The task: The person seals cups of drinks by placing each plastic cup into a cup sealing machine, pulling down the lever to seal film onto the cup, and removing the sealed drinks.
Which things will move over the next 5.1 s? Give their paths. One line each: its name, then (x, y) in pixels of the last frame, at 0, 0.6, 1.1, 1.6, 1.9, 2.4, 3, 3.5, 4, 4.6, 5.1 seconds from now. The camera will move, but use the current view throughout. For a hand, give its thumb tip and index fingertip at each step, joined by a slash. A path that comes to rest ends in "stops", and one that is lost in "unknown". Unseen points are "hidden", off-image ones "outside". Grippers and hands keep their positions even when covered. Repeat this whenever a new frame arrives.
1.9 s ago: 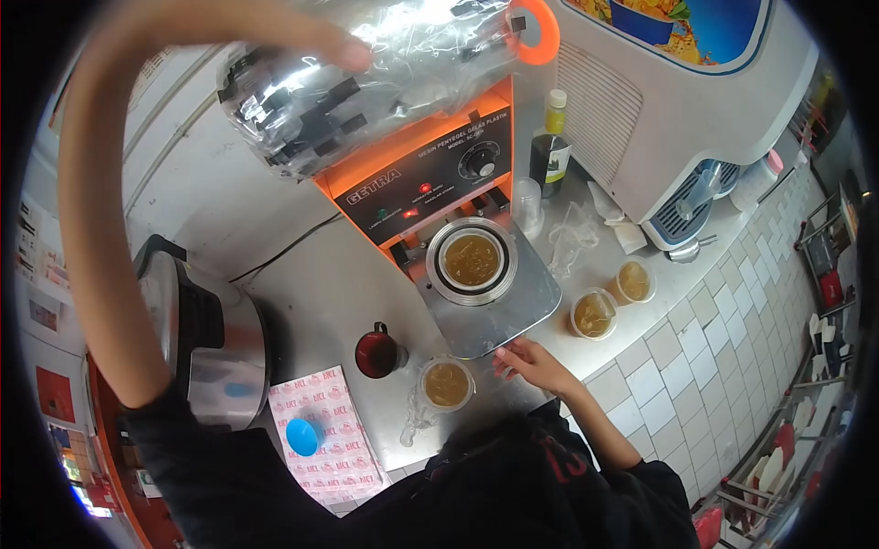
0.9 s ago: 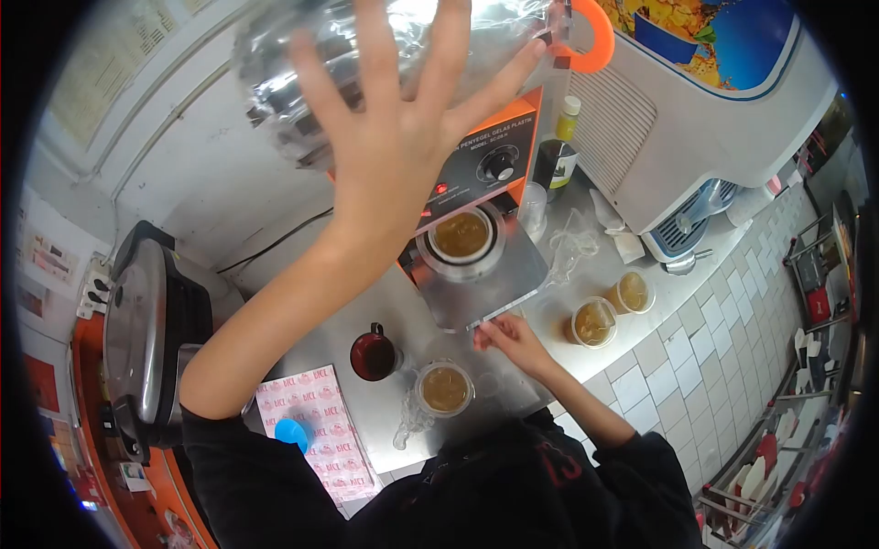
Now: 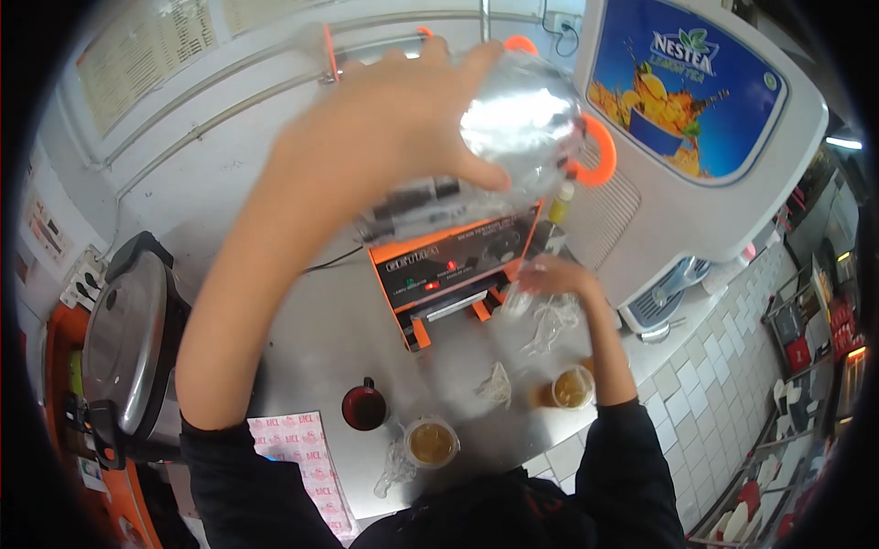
metal sealer lever with black grip: (485, 19) outside (666, 234) (675, 246) (679, 245) (675, 248) (670, 247) (663, 246) (606, 13) outside outside
left hand: (474, 180)/(488, 52) (470, 171)/(521, 71) (484, 202)/(528, 67) (495, 213)/(540, 67) (499, 212)/(545, 68) (501, 211)/(543, 69) (501, 213)/(546, 71) (499, 213)/(543, 68) (495, 215)/(535, 68) unknown
right hand: (517, 279)/(526, 283) outside (734, 253)/(708, 281) (726, 274)/(693, 309) (728, 270)/(694, 309) (730, 268)/(691, 311) (735, 273)/(691, 310) (733, 273)/(690, 302) outside (578, 80)/(583, 50) (495, 309)/(489, 300)

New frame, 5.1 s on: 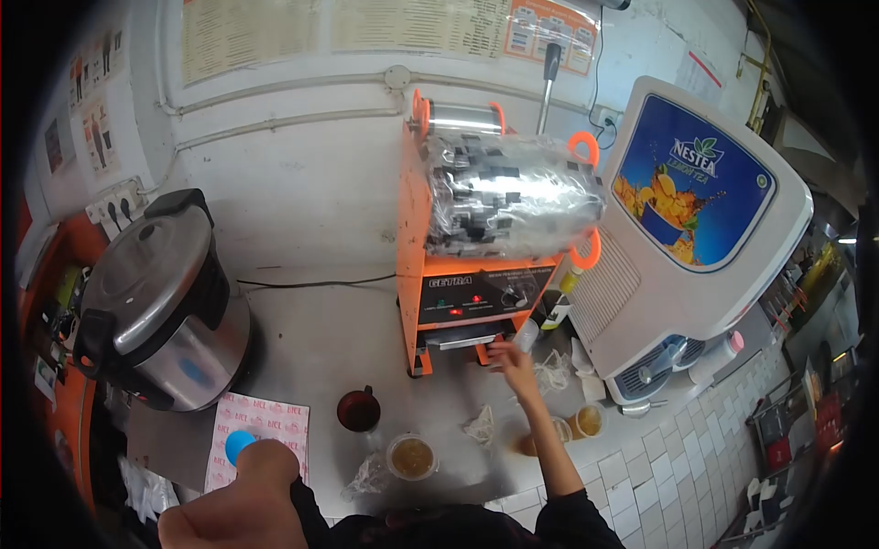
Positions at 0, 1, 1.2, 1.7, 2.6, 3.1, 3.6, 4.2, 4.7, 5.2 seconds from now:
clear plastic cup of tea: hidden (484, 355) (484, 355) (483, 357) (484, 360) (360, 345) (314, 369) stops
clear plastic cup of tea: (555, 434) (555, 434) (555, 434) (555, 434) (555, 434) (555, 434) (549, 434) (555, 421) (501, 351) (472, 361)
metal sliding cup tray: (464, 340) (475, 377) (479, 384) (479, 391) stops
right hand: (498, 351)/(495, 344) (502, 401)/(485, 408) (504, 408)/(485, 410) (499, 437)/(485, 429) (500, 381)/(487, 373) (483, 438)/(470, 441) (548, 446)/(569, 423) (541, 424)/(565, 383) (494, 371)/(507, 318) (465, 378)/(477, 338)

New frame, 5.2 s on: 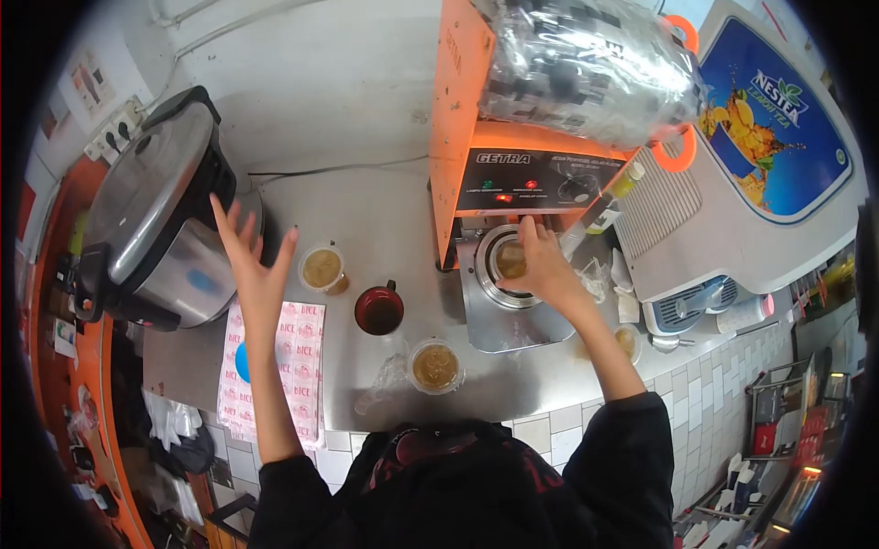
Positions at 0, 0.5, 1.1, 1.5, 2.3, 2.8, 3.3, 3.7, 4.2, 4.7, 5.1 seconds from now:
metal sliding cup tray: (518, 295) (518, 295) (518, 295) (518, 295) (520, 297) (513, 260) (511, 231) stops
metal sealer lever with black grip: outside outside outside outside outside outside outside outside outside (725, 238) (761, 240)
roll of shiny plastic sealing film: (591, 69) (581, 78) (565, 80) (590, 63) (576, 64) (576, 64) (592, 63) (586, 68) (583, 63) (592, 60) (618, 86)
left hand: (293, 232)/(217, 195) (660, 54)/outside (597, 111)/(680, 109) (645, 60)/(686, 14) (605, 102)/(695, 114) (594, 99)/(686, 114) (654, 143)/(727, 101) (670, 65)/(666, 22) (673, 62)/(663, 15) (674, 59)/(671, 17) (692, 61)/(690, 28)
right hand: (505, 280)/(525, 234) (535, 284)/(565, 239) (553, 360)/(551, 367) (517, 367)/(523, 375) (502, 357)/(489, 373) (504, 299)/(490, 313) (496, 228)/(483, 244) (678, 104)/(679, 117) outside (775, 287)/(743, 299) (776, 281)/(745, 301)

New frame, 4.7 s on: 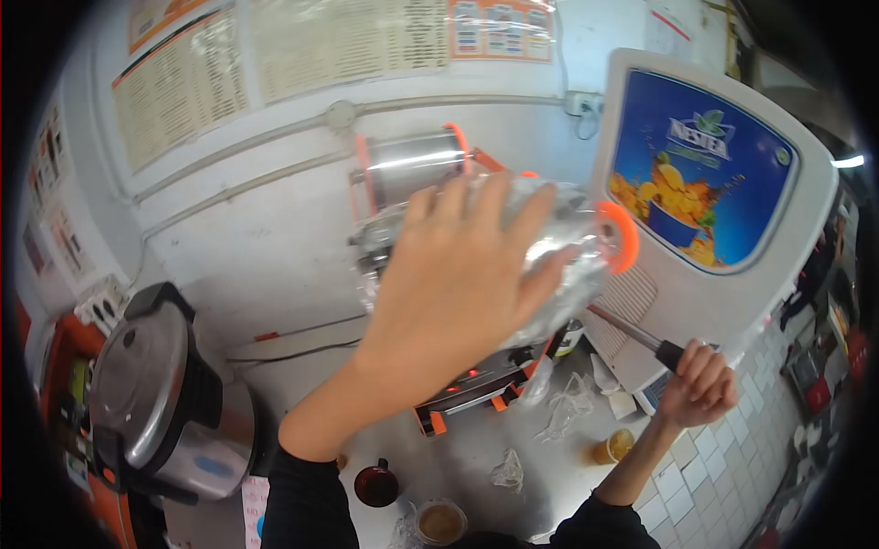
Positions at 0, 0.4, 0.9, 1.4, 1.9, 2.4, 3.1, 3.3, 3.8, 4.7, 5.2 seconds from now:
metal sliding cup tray: (471, 399) (471, 399) (471, 399) (471, 399) (471, 399) (471, 399) (471, 399) (471, 399) (471, 399) (488, 445) (493, 445)
metal sealer lever with black grip: (670, 355) (712, 367) (727, 382) (747, 389) (747, 382) (727, 362) (573, 54) (577, 89) hidden hidden hidden
left hand: (551, 251)/(539, 192) (570, 249)/(565, 191) (572, 252)/(563, 199) (570, 251)/(564, 196) (564, 248)/(563, 195) (558, 245)/(562, 195) (553, 262)/(552, 208) (406, 507)/(418, 506) (416, 523)/(416, 517) (409, 534)/(412, 526) (355, 521)/(353, 512)
right hand: (733, 382)/(703, 403) (732, 379)/(702, 408) (729, 384)/(696, 410) (730, 381)/(700, 405) (730, 381)/(697, 406) (734, 369)/(694, 399) (523, 62)/(511, 64) (638, 237)/(623, 233) (498, 430)/(494, 416) (534, 457)/(518, 458) (564, 450)/(527, 448)

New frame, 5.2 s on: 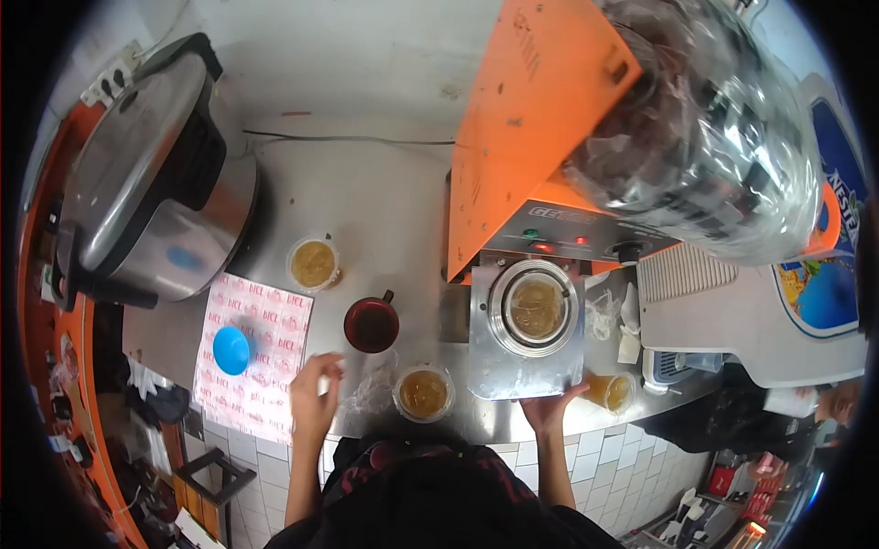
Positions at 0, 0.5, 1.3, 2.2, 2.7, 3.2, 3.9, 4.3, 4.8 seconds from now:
clear plastic cup of tea: (534, 306) (549, 316) (316, 371) stops
clear plastic cup of tea: (610, 393) (610, 393) (608, 390) (592, 322) (533, 302) stops
roll of shiny plastic sealing film: (700, 130) (700, 130) (700, 130) (700, 130) (700, 130) (672, 126) (642, 124) (644, 134) (644, 133)
left hand: (335, 372)/(338, 360) (549, 348)/(554, 266) (345, 397)/(238, 334) (340, 386)/(311, 359) (222, 361)/(187, 330) unknown
right hand: (584, 374)/(546, 350) (552, 327)/(527, 309) (619, 405)/(627, 395) (593, 363)/(641, 308) (521, 337)/(557, 296) unknown

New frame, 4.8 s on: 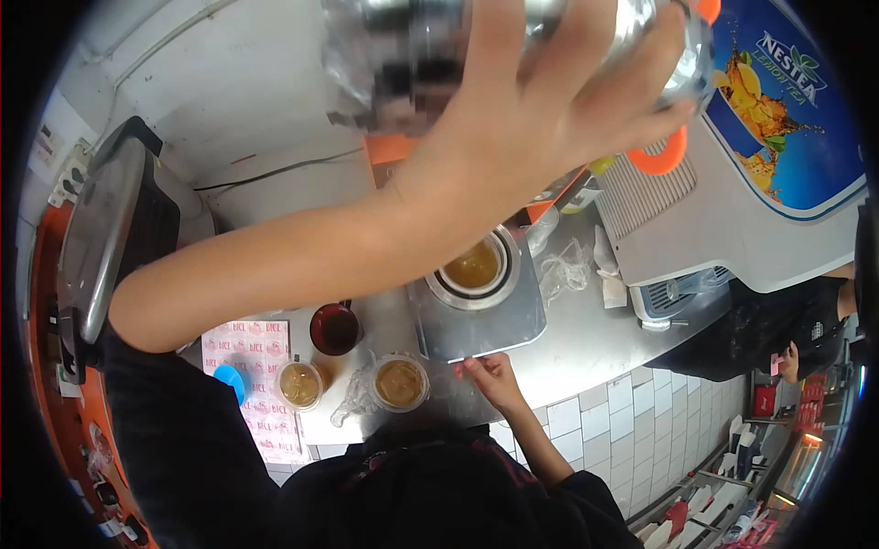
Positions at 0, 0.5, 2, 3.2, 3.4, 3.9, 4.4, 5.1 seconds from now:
metal sliding cup tray: (477, 294) (474, 238) (457, 237) (457, 237) (457, 237) (457, 237) (457, 237) (472, 297)
metal sealer lever with black grip: hidden hidden (739, 256) (753, 264) (758, 259) hidden outside hidden
roll of shiny plastic sealing film: (515, 62) (531, 39) (527, 44) (537, 40) (535, 34) (532, 28) (529, 35) (529, 35)
left hand: (592, 120)/(695, 77) (581, 139)/(698, 103) outside outside outside outside (292, 381)/(296, 373) (422, 366)/(423, 359)
right hand: (464, 358)/(454, 366) (447, 236)/(435, 252) (780, 328)/(739, 339) (787, 320)/(748, 333) (793, 314)/(752, 323) unknown

